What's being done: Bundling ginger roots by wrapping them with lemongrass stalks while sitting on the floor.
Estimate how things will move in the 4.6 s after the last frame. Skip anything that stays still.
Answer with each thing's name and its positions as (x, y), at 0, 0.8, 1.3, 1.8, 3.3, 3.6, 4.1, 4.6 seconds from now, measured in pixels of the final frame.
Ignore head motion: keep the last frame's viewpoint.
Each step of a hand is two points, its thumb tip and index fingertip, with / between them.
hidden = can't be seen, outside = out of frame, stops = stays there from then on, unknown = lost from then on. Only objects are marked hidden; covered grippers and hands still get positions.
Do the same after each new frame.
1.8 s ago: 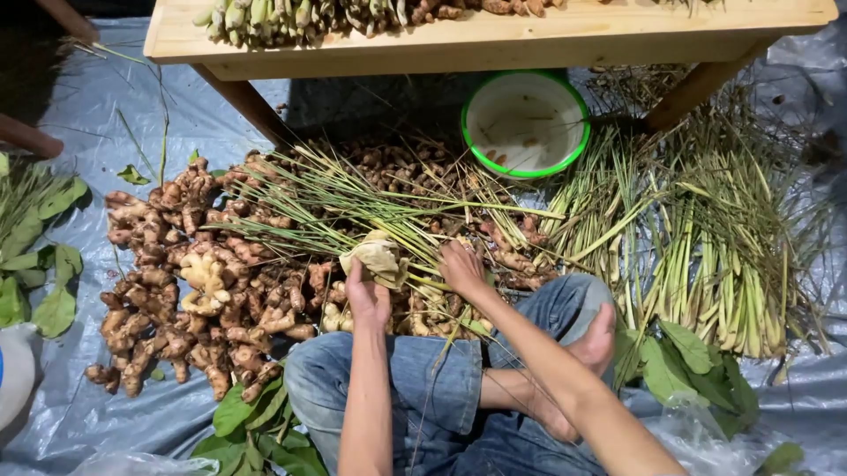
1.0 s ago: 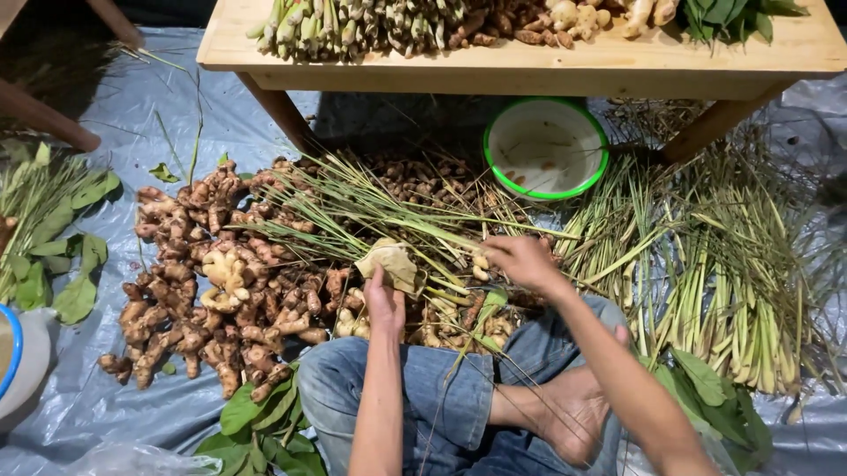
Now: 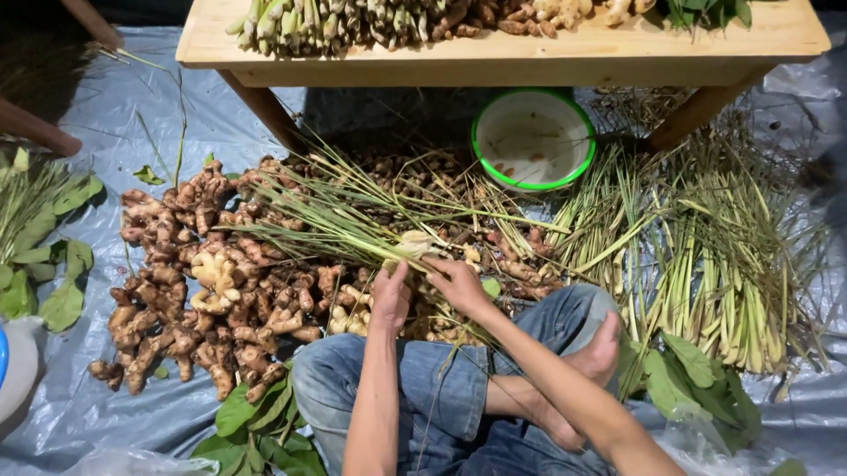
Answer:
crumpled beige cloth: (414, 250) (421, 263) (428, 267) (426, 265) (418, 262) (425, 260) (419, 259) (439, 260)
lemongrass stalk: (360, 241) (368, 239) (379, 244) (398, 202) (377, 214) (394, 208) (377, 218) (397, 212)
left hand: (407, 257)/(403, 258) (414, 259)/(412, 263) (428, 269)/(420, 273) (422, 278)/(426, 264) (421, 268)/(420, 265) (428, 267)/(426, 259) (413, 260)/(415, 254) (439, 265)/(438, 264)
right hand: (429, 274)/(423, 257) (438, 274)/(435, 271) (459, 266)/(456, 263) (457, 257)/(452, 257) (436, 272)/(435, 269) (433, 279)/(437, 273) (431, 287)/(437, 282) (445, 275)/(450, 271)

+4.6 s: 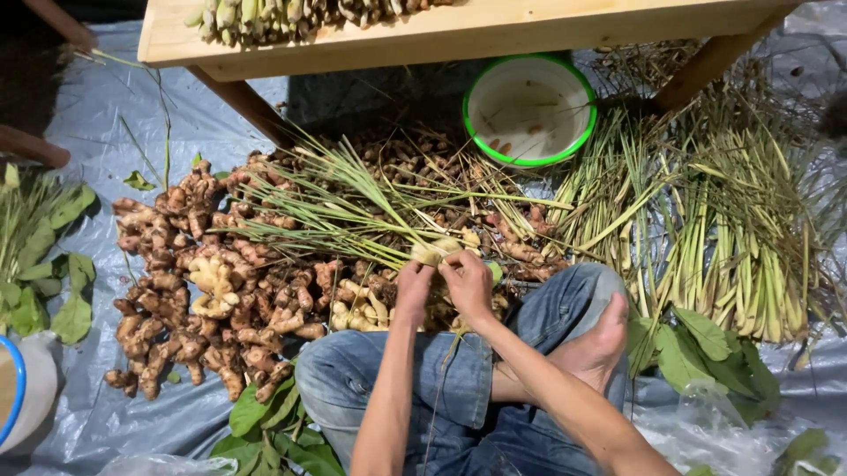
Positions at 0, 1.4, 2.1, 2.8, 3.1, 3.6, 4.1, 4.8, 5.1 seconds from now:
crumpled beige cloth: (434, 253) (371, 229) (457, 261) (471, 271) (477, 274) (462, 266) (406, 250) (322, 247) (371, 249)
lemongrass stalk: (385, 208) (409, 254) (457, 193) (451, 190) (454, 195) (408, 215) (401, 250) outside outside
left hand: (434, 259)/(433, 257) (372, 231)/(361, 220) (441, 268)/(446, 258) (462, 260)/(471, 256) (462, 264)/(472, 261) (465, 272)/(469, 271) (397, 247)/(395, 235) (298, 257)/(306, 233) (337, 254)/(355, 236)
right hand: (440, 269)/(445, 265) (501, 307)/(503, 299) (527, 268)/(525, 263) (489, 286)/(489, 266) (512, 266)/(499, 263) (487, 282)/(487, 269) (509, 295)/(505, 286) (574, 69)/(567, 62) outside

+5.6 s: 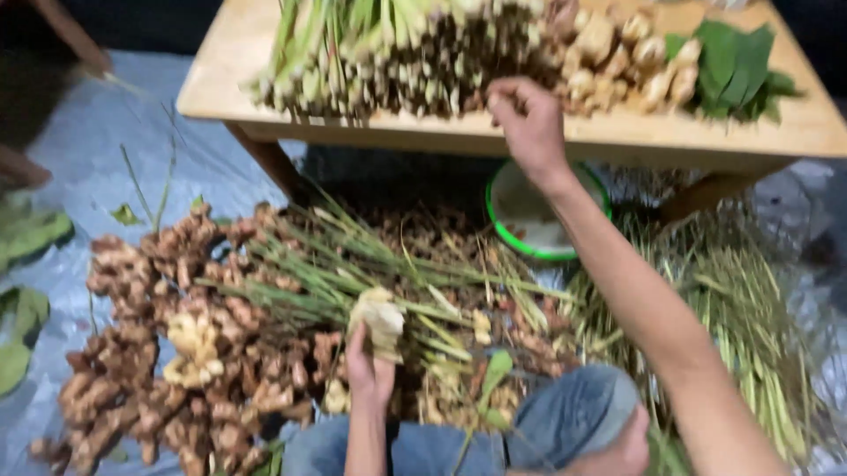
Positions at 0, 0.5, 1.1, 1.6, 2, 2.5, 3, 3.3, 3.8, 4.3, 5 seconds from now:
crumpled beige cloth: (379, 321) (375, 332) (397, 339) (447, 359) (456, 343) (459, 350) (468, 367) (446, 342) (449, 335) (499, 348) (497, 349)
lemongrass stalk: hidden hidden hidden (401, 296) (396, 295) (401, 299) (418, 305) (425, 320) (436, 344) (455, 316) (449, 307)
left hand: (362, 325)/(369, 307) (359, 331)/(361, 322) (392, 336)/(393, 344) (437, 341)/(441, 349) (446, 338)/(443, 339) (442, 343)/(445, 340) (464, 380)/(462, 354) (414, 336)/(433, 323) (420, 326)/(434, 309) (478, 337)/(490, 317) (494, 340)/(492, 319)
right hand: (494, 102)/(488, 94) (465, 343)/(464, 342) (462, 350)/(465, 335) (467, 363)/(468, 346) (481, 336)/(481, 333) (474, 361)/(475, 354) (493, 356)/(497, 350) (501, 373)/(503, 368) (522, 404)/(522, 386) (526, 405)/(528, 390) (540, 417)/(541, 404)

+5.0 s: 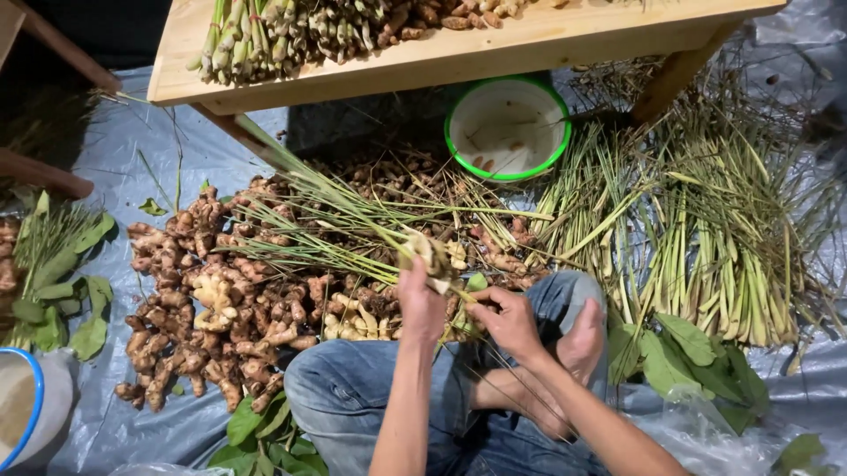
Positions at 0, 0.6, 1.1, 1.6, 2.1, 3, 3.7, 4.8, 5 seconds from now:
crumpled beige cloth: (426, 258) (453, 270) (403, 262) (359, 251) (280, 261) (440, 270) (458, 295) (435, 266) (421, 257)
lemongrass stalk: (371, 225) (385, 226) (394, 263) (416, 274) (498, 241) (379, 206) (476, 165) (376, 206) (336, 201)
left hand: (418, 249)/(421, 233) (446, 268)/(446, 254) (378, 247)/(387, 241) (319, 239)/(332, 238) (253, 268)/(253, 246) (415, 262)/(432, 259) (460, 286)/(471, 272) (436, 270)/(437, 261) (408, 257)/(411, 248)
right hand: (465, 310)/(466, 298) (470, 299)/(471, 291) (475, 308)/(481, 305) (518, 303)/(519, 300) (627, 289)/(625, 271) (442, 302)/(451, 291) (456, 258)/(444, 261) (447, 302)/(456, 292) (455, 304)/(465, 275)

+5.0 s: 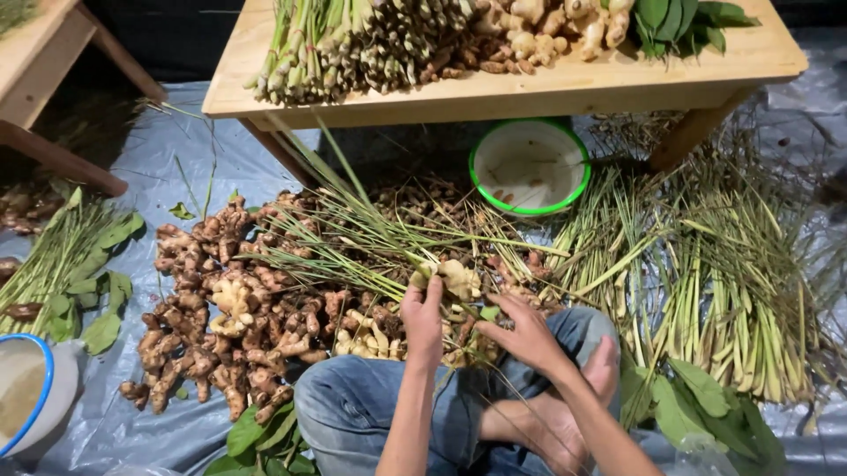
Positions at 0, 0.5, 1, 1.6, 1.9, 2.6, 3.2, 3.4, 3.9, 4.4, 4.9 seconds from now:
crumpled beige cloth: (449, 279) (417, 264) (397, 254) (386, 284) (392, 286) (366, 283) (366, 291) (372, 294) (373, 299) (370, 298) (416, 304)
lemongrass stalk: (375, 218) (381, 251) (396, 172) outside outside hidden hidden hidden hidden hidden hidden
lemongrass stalk: hidden hidden hidden hidden hidden hidden hidden hidden (377, 270) (421, 262) (437, 199)
left hand: (437, 277)/(440, 270) (405, 265)/(415, 261) (386, 257)/(400, 240) (376, 280)/(382, 276) (379, 284)/(381, 276) (349, 284)/(357, 272) (337, 288)/(348, 277) (346, 291)/(356, 281) (342, 295)/(353, 287) (335, 301)/(340, 288) (378, 297)/(395, 279)
right hand: (479, 327)/(489, 300) (485, 323)/(478, 303) (496, 254)/(488, 251) outside outside (419, 83)/(418, 84) (441, 300)/(443, 298) (441, 302)/(442, 295) (452, 306)/(450, 302) (517, 283)/(513, 275) (533, 294)/(527, 285)

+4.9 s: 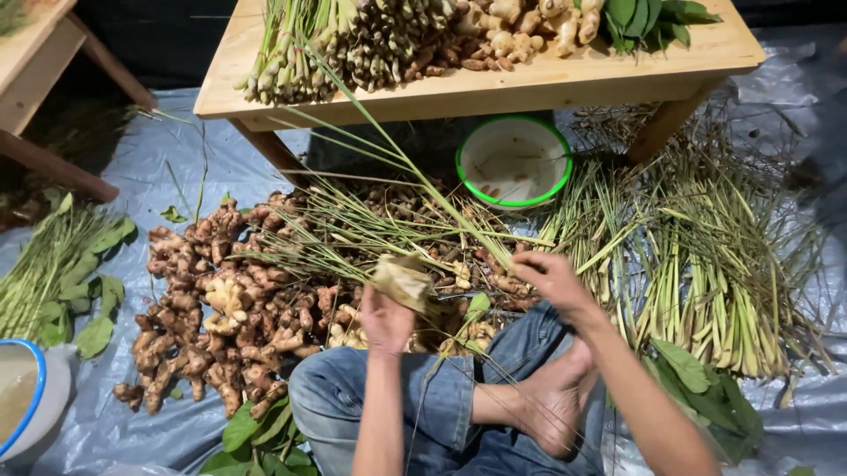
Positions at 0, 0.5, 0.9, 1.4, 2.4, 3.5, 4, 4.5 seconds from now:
crumpled beige cloth: (404, 282) (433, 259) (390, 243) (352, 245) (419, 263) (441, 272) (433, 271) (432, 282)
lemongrass stalk: (423, 182) (372, 209) (375, 248) (398, 267) (381, 183) (377, 218) (370, 220) (380, 205)
left hand: (367, 275)/(384, 258) (426, 254)/(431, 249) (379, 239)/(382, 236) (326, 234)/(338, 231) (379, 264)/(395, 249) (417, 279)/(428, 270) (410, 264)/(414, 259) (412, 262)/(422, 259)
right hand: (513, 270)/(508, 263) (446, 285)/(448, 282) (459, 300)/(462, 293) (500, 292)/(503, 284) (486, 273)/(484, 261) (461, 288)/(459, 289) (469, 277)/(459, 267) (464, 264)/(456, 252)

